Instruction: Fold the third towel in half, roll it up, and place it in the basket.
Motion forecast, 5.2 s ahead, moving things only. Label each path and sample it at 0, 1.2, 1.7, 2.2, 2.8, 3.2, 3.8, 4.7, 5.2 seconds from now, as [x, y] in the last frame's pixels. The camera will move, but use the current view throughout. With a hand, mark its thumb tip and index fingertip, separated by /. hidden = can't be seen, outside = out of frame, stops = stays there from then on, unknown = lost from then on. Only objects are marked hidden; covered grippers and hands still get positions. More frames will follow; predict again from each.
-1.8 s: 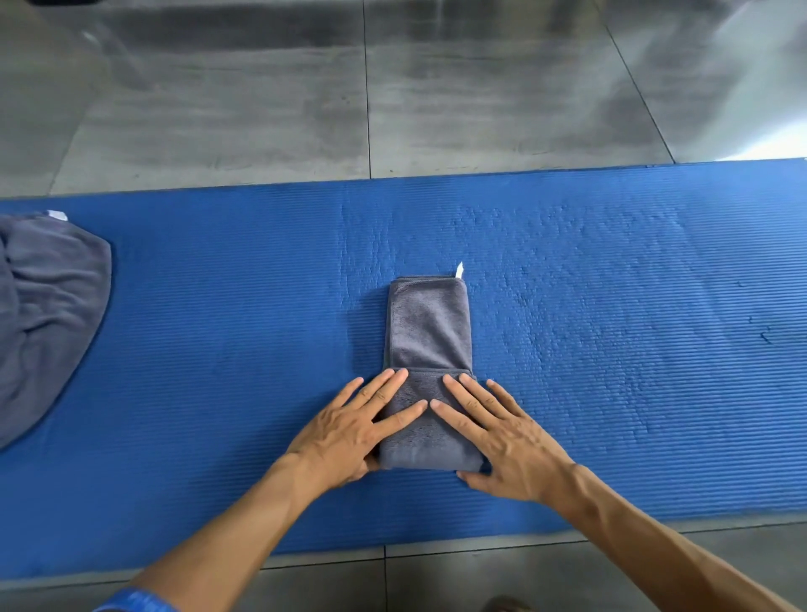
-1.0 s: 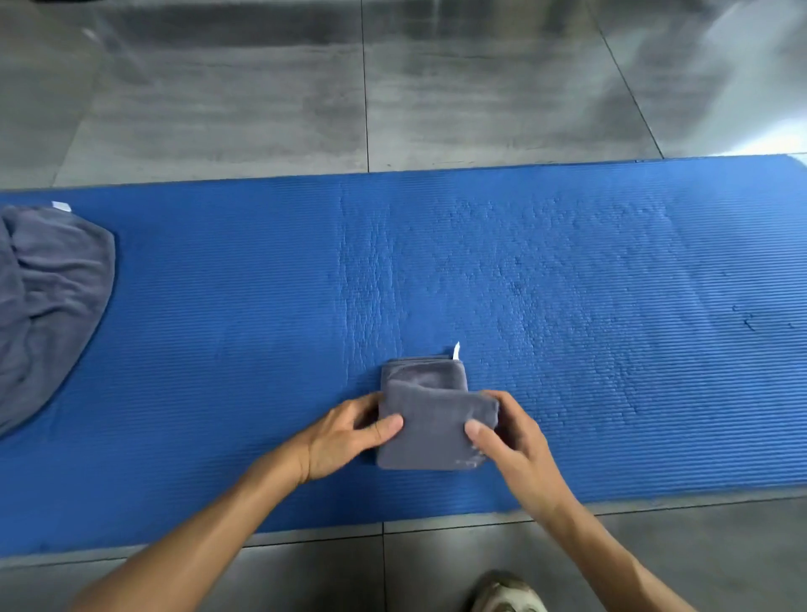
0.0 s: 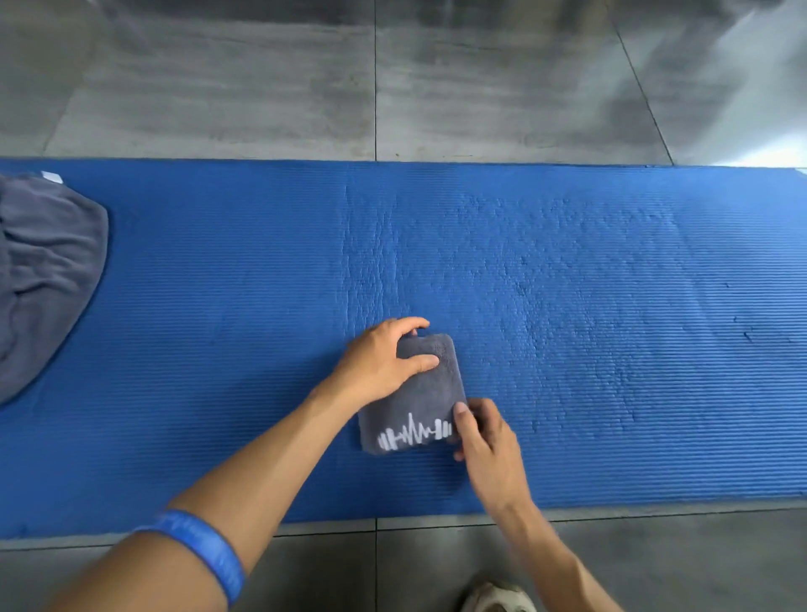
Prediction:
folded gray towel with white logo: [414, 395] [401, 378] [408, 379] [401, 356] [388, 381] [392, 372] [388, 346] hidden hidden
left hand: [438, 355]/[418, 314] [393, 383]/[395, 341] [426, 366]/[398, 348] [385, 391]/[385, 328] [379, 371]/[372, 345] [391, 378]/[374, 358] [365, 341]/[368, 339] unknown
right hand: [454, 402]/[451, 421] [407, 355]/[414, 323] [442, 354]/[444, 323] [406, 398]/[419, 321] [393, 397]/[389, 363] [421, 344]/[402, 356] [408, 321]/[394, 329] unknown

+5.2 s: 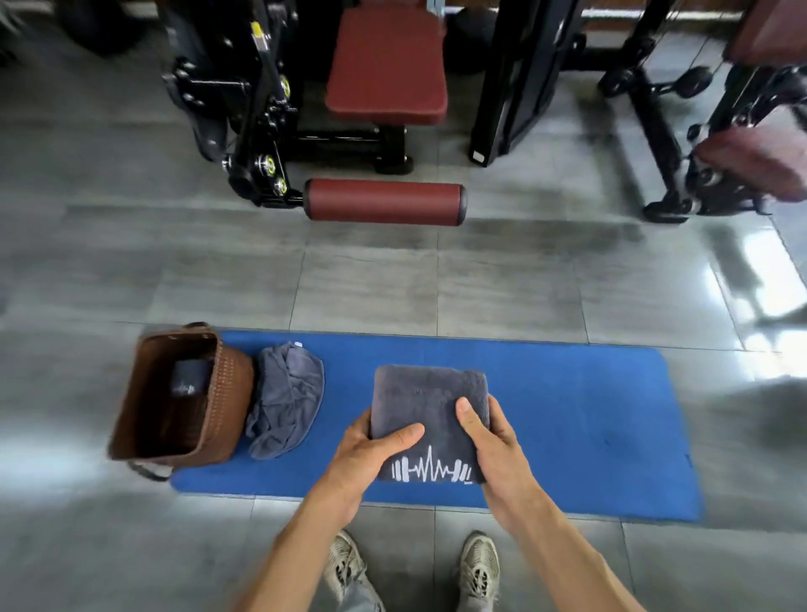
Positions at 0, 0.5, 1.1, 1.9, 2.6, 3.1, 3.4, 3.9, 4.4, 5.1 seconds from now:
folded gray towel with white logo: [430, 424] [319, 549] outside [4, 462] outside outside [20, 427] [84, 406] [173, 409] [177, 414]
left hand: [426, 437]/[410, 419] [306, 532]/[308, 501] [38, 600]/[72, 567] [6, 438]/[28, 429] outside outside/[0, 426] [24, 410]/[23, 405] [89, 404]/[88, 397] [166, 404]/[163, 408] [174, 426]/[175, 408]
right hand: [454, 404]/[448, 400] [352, 522]/[357, 495] outside/[123, 579] [4, 462]/[64, 442] outside [10, 466]/[47, 457] [32, 437]/[71, 434] [80, 409]/[122, 409] [175, 415]/[186, 411] [177, 420]/[186, 417]

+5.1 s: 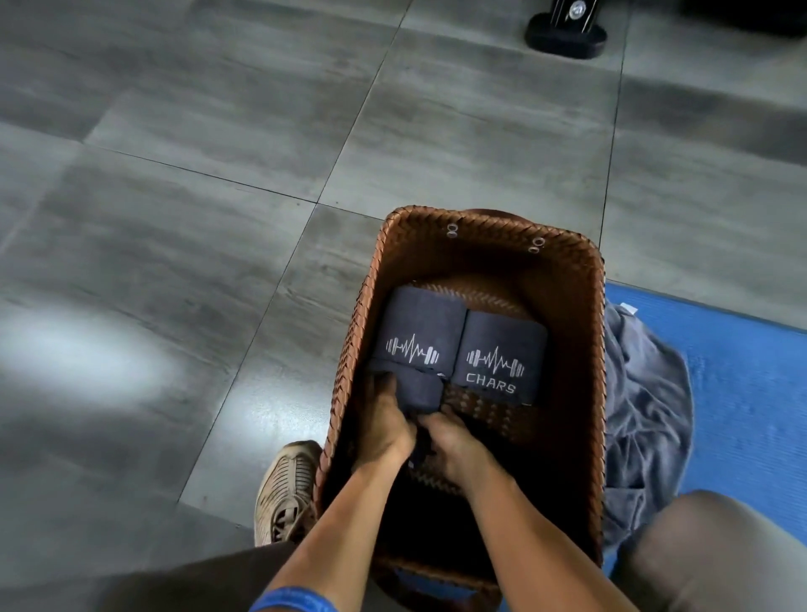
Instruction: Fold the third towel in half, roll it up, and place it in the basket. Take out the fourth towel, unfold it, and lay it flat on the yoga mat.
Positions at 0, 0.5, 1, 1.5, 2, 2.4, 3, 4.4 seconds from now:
folded gray towel with white logo: [406, 404] [403, 407] [410, 403] [389, 401] stops
left hand: [398, 428]/[395, 386] [401, 420]/[409, 374] [402, 429]/[411, 377] [447, 405]/[441, 353] unknown
right hand: [401, 416]/[409, 407] [420, 442]/[416, 393] [435, 440]/[421, 397] [478, 422]/[463, 368] unknown

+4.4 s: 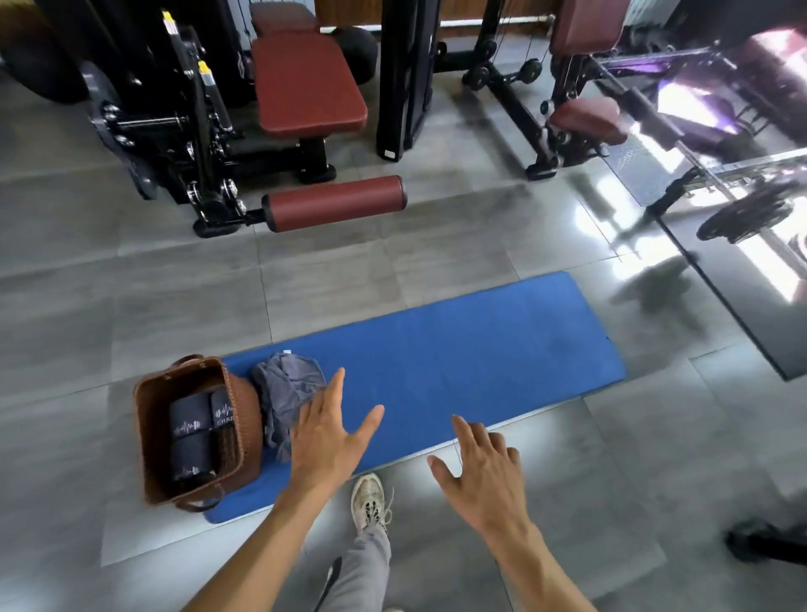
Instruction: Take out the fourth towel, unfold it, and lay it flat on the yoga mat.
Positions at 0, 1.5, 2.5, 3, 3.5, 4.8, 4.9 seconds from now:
loose gray towel with CHARS logo: [288, 395] [288, 395] [297, 401] [373, 383] [414, 374] [433, 375] [431, 374]
left hand: [378, 403]/[336, 366] [404, 374]/[386, 362] [327, 416]/[323, 409] [400, 369]/[405, 367] [431, 385]/[430, 374] [435, 363]/[432, 356] [429, 369]/[426, 360]
right hand: [430, 456]/[454, 431] [432, 370]/[435, 353] [401, 395]/[394, 381] [417, 394]/[409, 374] [444, 364]/[438, 364] [433, 365]/[436, 366] [435, 356]/[441, 359]

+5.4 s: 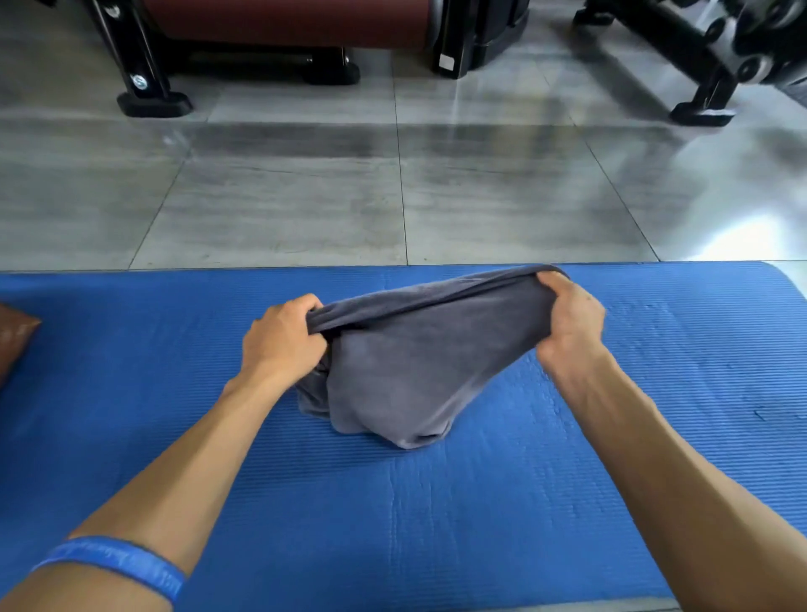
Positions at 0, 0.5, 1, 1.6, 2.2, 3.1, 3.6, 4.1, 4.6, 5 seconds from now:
loose gray towel with CHARS logo: [410, 356] [419, 339] [403, 340] [384, 410] [451, 206] [428, 386] [417, 389] [398, 386] [419, 390] [419, 390]
left hand: [307, 333]/[320, 320] [304, 304]/[298, 299] [278, 258]/[267, 268] [234, 355]/[222, 357] [215, 224]/[236, 226] [254, 407]/[257, 398] [278, 394]/[273, 379] [176, 429]/[151, 427] [326, 385]/[330, 368] [479, 436]/[487, 414]
right hand: [532, 273]/[548, 287] [562, 271]/[583, 305] [562, 296]/[580, 301] [534, 397]/[556, 396] [579, 253]/[575, 251] [440, 445]/[430, 435] [360, 511]/[332, 464] [345, 497]/[332, 457] [413, 443]/[404, 427] [583, 408]/[586, 387]

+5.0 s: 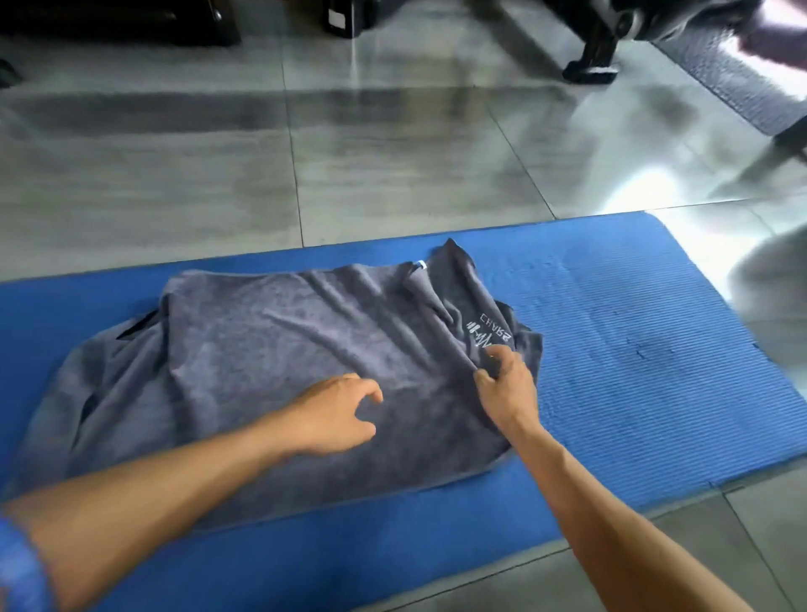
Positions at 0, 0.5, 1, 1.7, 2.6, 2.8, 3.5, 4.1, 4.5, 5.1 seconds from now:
loose gray towel with CHARS logo: [290, 385] [301, 396] [354, 390] [366, 373] [363, 368] [374, 374] [368, 383] [381, 393] [415, 393] [333, 392]
left hand: [371, 423]/[382, 398] [401, 461]/[422, 434] [388, 460]/[405, 439] [386, 434]/[413, 364] [392, 432]/[419, 363] [403, 436]/[422, 391] [386, 516]/[395, 502] [439, 497]/[440, 493] [270, 447]/[275, 439] [111, 493]/[67, 490]
right hand: [481, 374]/[484, 353] [503, 387]/[514, 381] [594, 444]/[621, 436] [546, 328]/[533, 322] [545, 298]/[581, 285] [525, 357]/[534, 335] [622, 436]/[639, 433] [625, 447]/[654, 415] [347, 487]/[333, 463] [183, 485]/[164, 469]

